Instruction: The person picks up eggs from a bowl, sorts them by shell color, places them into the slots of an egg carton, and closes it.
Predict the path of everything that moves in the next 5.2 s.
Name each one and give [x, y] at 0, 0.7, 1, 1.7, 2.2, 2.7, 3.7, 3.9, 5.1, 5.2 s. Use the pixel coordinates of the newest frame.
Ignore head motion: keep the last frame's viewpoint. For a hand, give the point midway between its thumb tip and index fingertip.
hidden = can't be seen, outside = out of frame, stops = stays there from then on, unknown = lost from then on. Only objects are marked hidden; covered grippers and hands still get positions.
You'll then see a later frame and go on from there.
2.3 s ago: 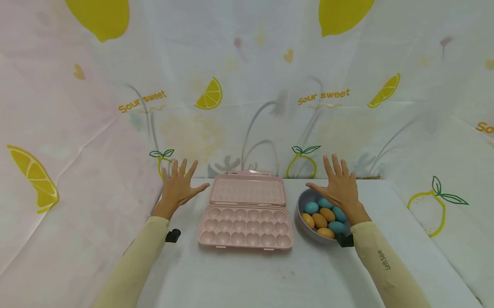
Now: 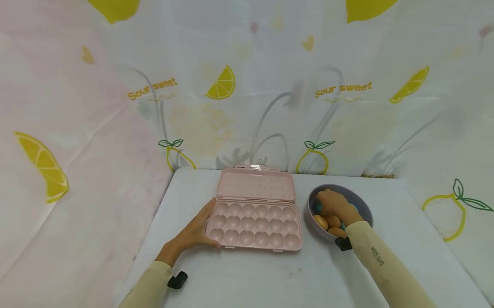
blue egg: [318, 206] [321, 201] [323, 199] [318, 189] [303, 187] [276, 186] [226, 202] [224, 203] [222, 207] [222, 207]
right hand: [316, 210] [314, 200] [316, 196] [313, 188] [298, 186] [271, 186] [220, 204] [218, 205] [221, 203] [229, 199]

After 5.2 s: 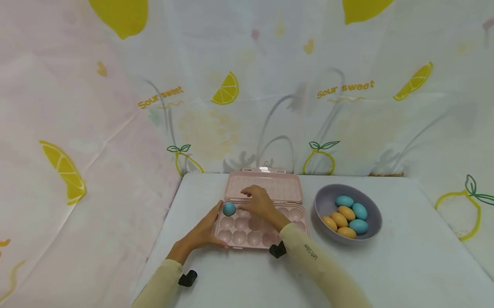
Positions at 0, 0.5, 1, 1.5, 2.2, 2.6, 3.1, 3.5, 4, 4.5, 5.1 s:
blue egg: [344, 201] [344, 201] [343, 201] [341, 200] [341, 202] [341, 190] [312, 174] [283, 177] [254, 190] [244, 202] [240, 206]
right hand: [235, 201] [296, 185] [330, 192] [339, 201] [339, 204] [338, 193] [307, 179] [274, 181] [246, 193] [236, 204] [233, 208]

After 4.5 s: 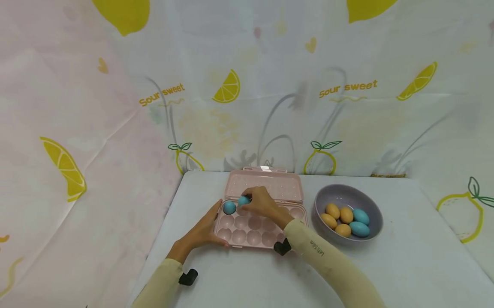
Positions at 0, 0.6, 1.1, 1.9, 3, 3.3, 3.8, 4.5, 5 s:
right hand: [236, 203] [233, 207] [234, 209] [235, 208] [307, 182] [333, 197] [356, 209] [354, 215] [352, 216]

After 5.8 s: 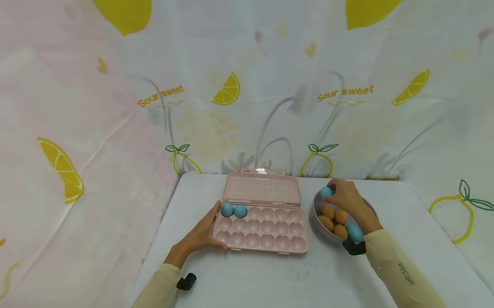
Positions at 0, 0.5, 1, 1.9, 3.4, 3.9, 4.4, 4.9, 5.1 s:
blue egg: [326, 192] [304, 194] [282, 198] [261, 204] [254, 210] stops
right hand: [322, 194] [297, 195] [277, 199] [255, 205] [248, 210] [248, 211] [248, 211] [253, 204] [261, 198]

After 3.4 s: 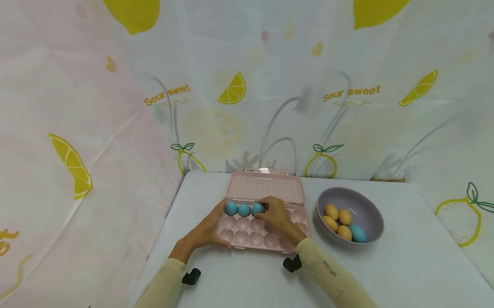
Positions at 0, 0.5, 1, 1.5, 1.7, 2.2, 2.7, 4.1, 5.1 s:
blue egg: [357, 234] [357, 234] [357, 234] [357, 234] [357, 234] [357, 234] [357, 234] [355, 227] [345, 197]
right hand: [252, 209] [252, 210] [252, 210] [257, 203] [265, 198] [299, 187] [331, 198] [354, 231] [340, 197]

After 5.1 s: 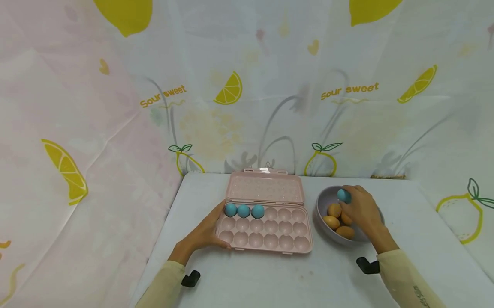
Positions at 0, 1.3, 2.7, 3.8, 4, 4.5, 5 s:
blue egg: [344, 196] [290, 195] [271, 212] stops
right hand: [339, 196] [285, 195] [265, 211] [268, 210] [273, 206] [300, 196] [332, 200]

